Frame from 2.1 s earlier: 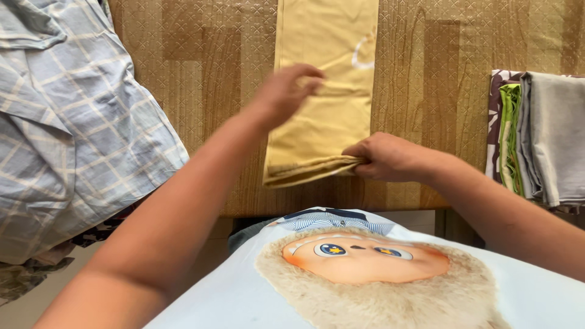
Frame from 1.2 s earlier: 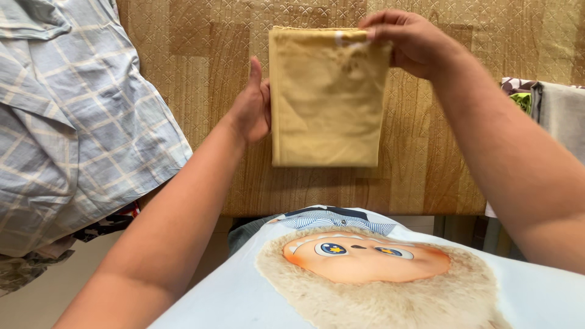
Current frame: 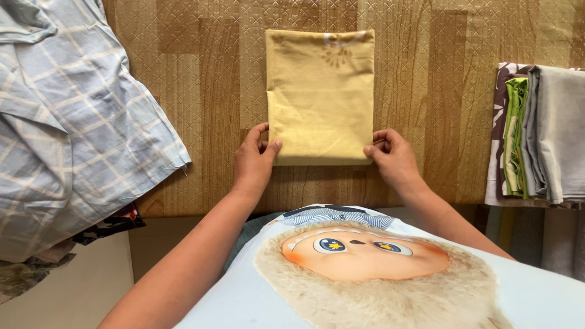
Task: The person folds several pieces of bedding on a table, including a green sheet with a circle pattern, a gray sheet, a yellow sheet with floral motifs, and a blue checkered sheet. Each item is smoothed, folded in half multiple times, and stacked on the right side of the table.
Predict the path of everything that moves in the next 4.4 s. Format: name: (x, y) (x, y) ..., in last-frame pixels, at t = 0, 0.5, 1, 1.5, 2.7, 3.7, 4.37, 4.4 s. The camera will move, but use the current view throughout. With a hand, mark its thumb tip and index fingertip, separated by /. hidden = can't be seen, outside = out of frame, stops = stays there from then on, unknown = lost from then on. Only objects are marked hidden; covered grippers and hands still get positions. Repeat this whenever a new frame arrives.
yellow floral sheet: (321, 97) (320, 103) (320, 103) (320, 103) (302, 113) (332, 133) stops
left hand: (279, 145)/(266, 126) (314, 139)/(309, 108) (308, 145)/(302, 112) (310, 145)/(303, 112) (313, 136)/(303, 100) (285, 112)/(280, 108) (288, 112)/(289, 113) (288, 112)/(289, 113)
right hand: (364, 146)/(370, 138) (315, 143)/(322, 109) (328, 72)/(342, 36) (290, 90)/(281, 57) (304, 100)/(309, 68) (374, 120)/(374, 120) (391, 120)/(371, 129) (390, 118)/(369, 127)

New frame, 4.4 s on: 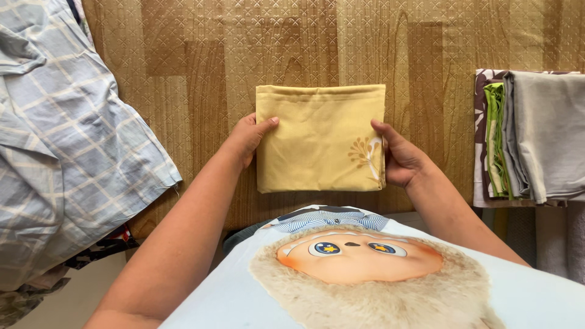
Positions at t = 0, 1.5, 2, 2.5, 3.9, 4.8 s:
yellow floral sheet: (320, 138) (564, 116) (543, 140) stops
blue checkered sheet: (68, 151) (68, 151) (68, 151) (68, 151) (324, 112) (325, 116)
left hand: (277, 118)/(278, 119) (261, 100)/(267, 97) (265, 102)/(269, 97) (114, 136)/(51, 115) (248, 98)/(231, 82) (233, 121)/(227, 109)
right hand: (376, 120)/(357, 129) (555, 172)/(541, 158) (509, 101)/(539, 77) (335, 134)/(346, 103) (378, 93)/(382, 90) (392, 92)/(398, 80)

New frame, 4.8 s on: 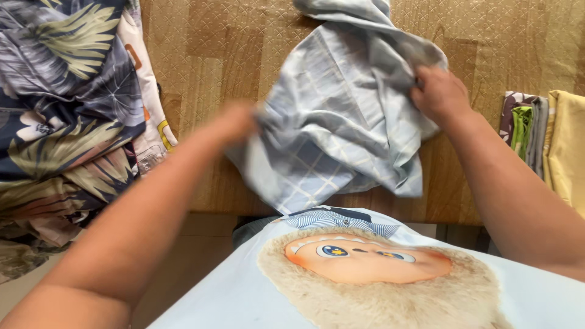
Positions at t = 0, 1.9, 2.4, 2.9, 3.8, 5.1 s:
blue checkered sheet: (343, 114) (322, 89) (317, 77) (321, 84) (324, 100) (324, 100)
left hand: (251, 113)/(246, 102) outside (309, 118)/(299, 86) (200, 135)/(173, 108) (209, 93)/(175, 60) (254, 51)/(231, 17)
right hand: (410, 97)/(417, 85) (481, 46)/(483, 39) (349, 104)/(359, 75) (463, 145)/(492, 128) (424, 101)/(439, 87) (400, 65)/(418, 35)

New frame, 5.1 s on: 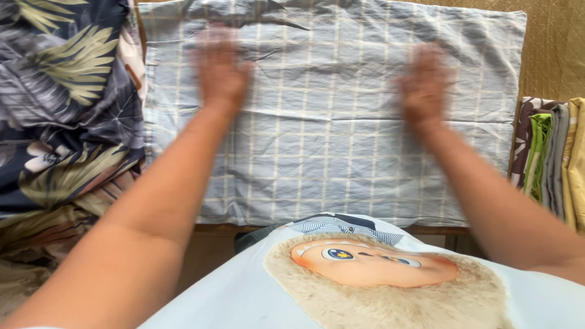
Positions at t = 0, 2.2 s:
left hand: (254, 65)/(232, 33) (294, 181)/(301, 177)
right hand: (398, 78)/(415, 48) (394, 9)/(403, 6)

